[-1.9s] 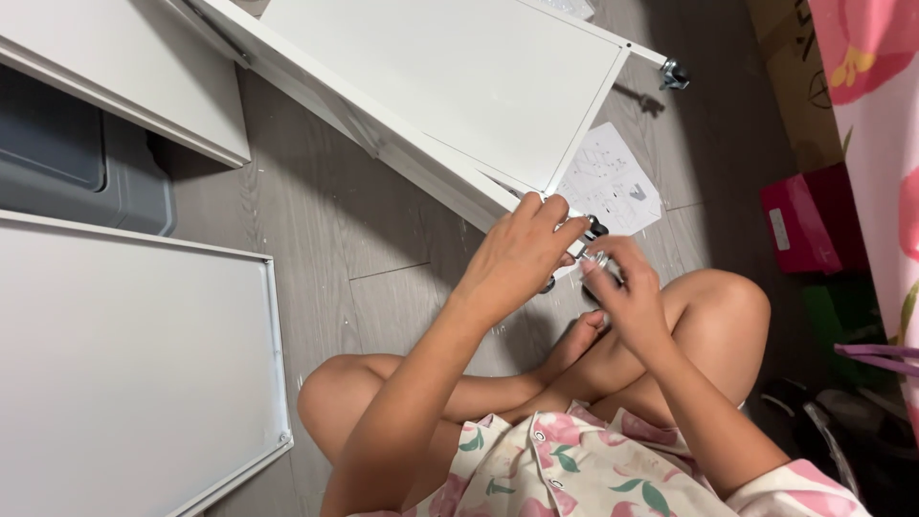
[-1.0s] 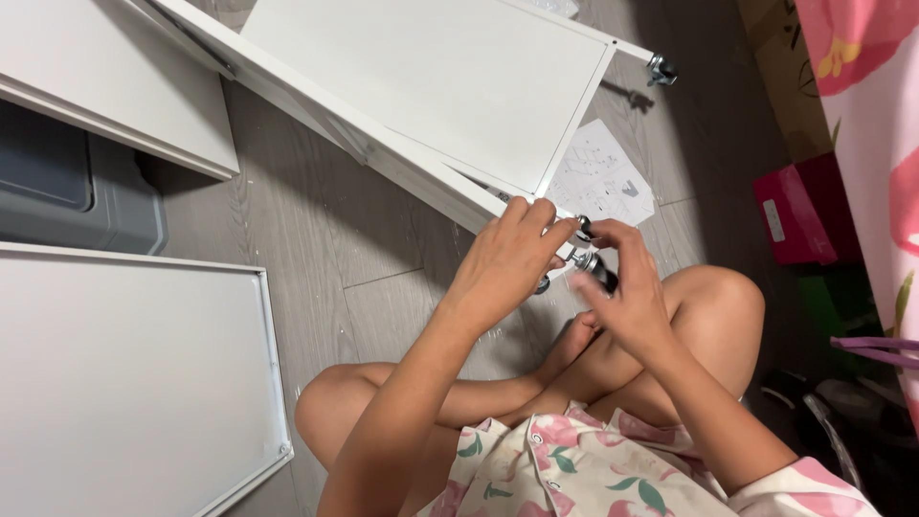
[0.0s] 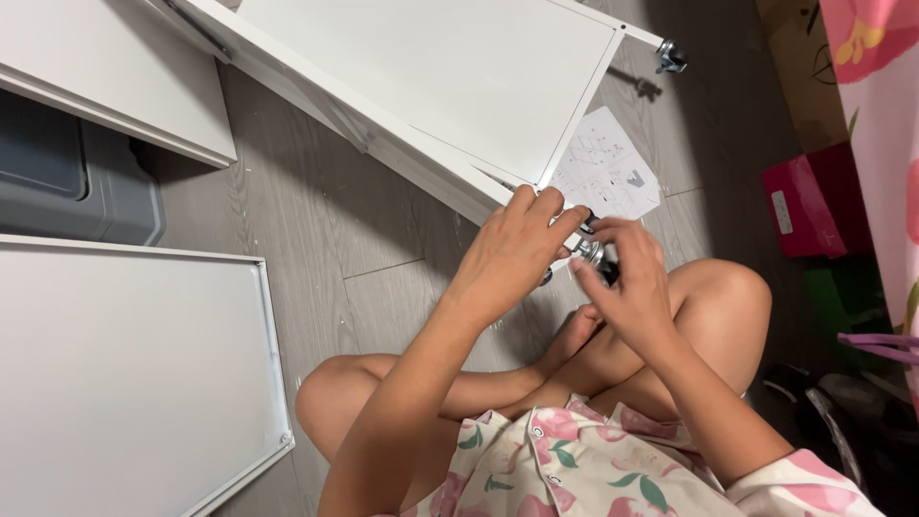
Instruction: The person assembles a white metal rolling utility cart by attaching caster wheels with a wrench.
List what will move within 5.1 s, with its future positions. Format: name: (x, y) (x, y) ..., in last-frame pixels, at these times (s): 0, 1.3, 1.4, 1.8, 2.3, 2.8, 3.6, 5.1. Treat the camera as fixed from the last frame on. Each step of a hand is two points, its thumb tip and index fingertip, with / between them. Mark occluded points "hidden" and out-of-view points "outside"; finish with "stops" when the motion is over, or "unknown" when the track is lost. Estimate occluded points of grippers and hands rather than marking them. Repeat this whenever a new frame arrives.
black swivel caster wheel: (602, 261) (588, 291) (585, 292) (586, 296) (606, 287) (607, 273) (593, 273) (585, 277)
black smartphone: hidden outside outside outside (728, 340) stops
white metal cart side frame: (366, 129) (352, 114) (352, 116) (343, 95) (406, 112) (410, 113) (343, 111) (377, 136)
left hand: (559, 255)/(580, 212) (565, 295)/(580, 258) (566, 297)/(587, 251) (569, 291)/(579, 265) (585, 285)/(602, 247) (572, 295)/(617, 221) (542, 255)/(591, 196) (550, 255)/(596, 199)
right hand: (579, 264)/(603, 234) outside outside (835, 252)/outside (696, 376)/(765, 358) (769, 373)/(770, 354) (560, 286)/(588, 255) (575, 270)/(583, 245)

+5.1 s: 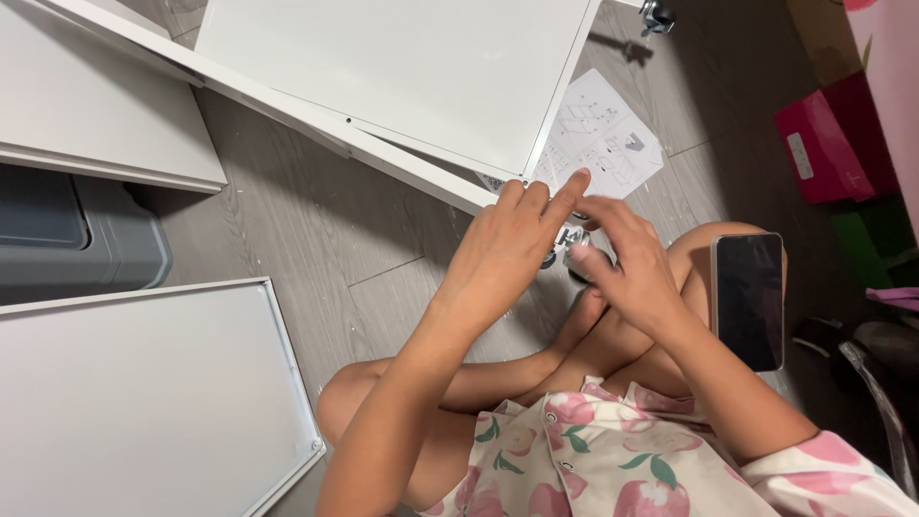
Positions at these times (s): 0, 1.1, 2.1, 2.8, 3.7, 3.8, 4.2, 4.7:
right hand: (570, 246)/(577, 218) (570, 253)/(585, 222) (564, 260)/(591, 212) (568, 252)/(589, 216) (574, 249)/(588, 204) (570, 250)/(584, 215) (581, 236)/(585, 215) (566, 254)/(589, 199)

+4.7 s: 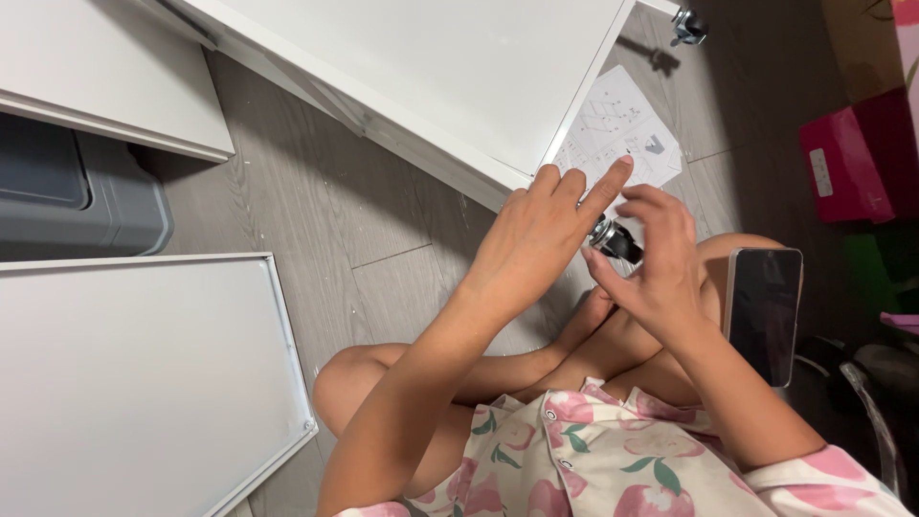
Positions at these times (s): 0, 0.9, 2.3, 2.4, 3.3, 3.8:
black swivel caster wheel: (617, 241) (608, 259) (610, 273) (610, 273) (599, 265) (593, 261)
left hand: (569, 222)/(624, 156) (572, 222)/(623, 158) (599, 242)/(574, 249) (600, 245)/(578, 253) (602, 270)/(598, 233) (604, 224)/(582, 205)
right hand: (588, 254)/(617, 202) (605, 240)/(610, 219) (615, 238)/(589, 245) (615, 238)/(591, 245) (605, 244)/(587, 242) (580, 263)/(583, 235)

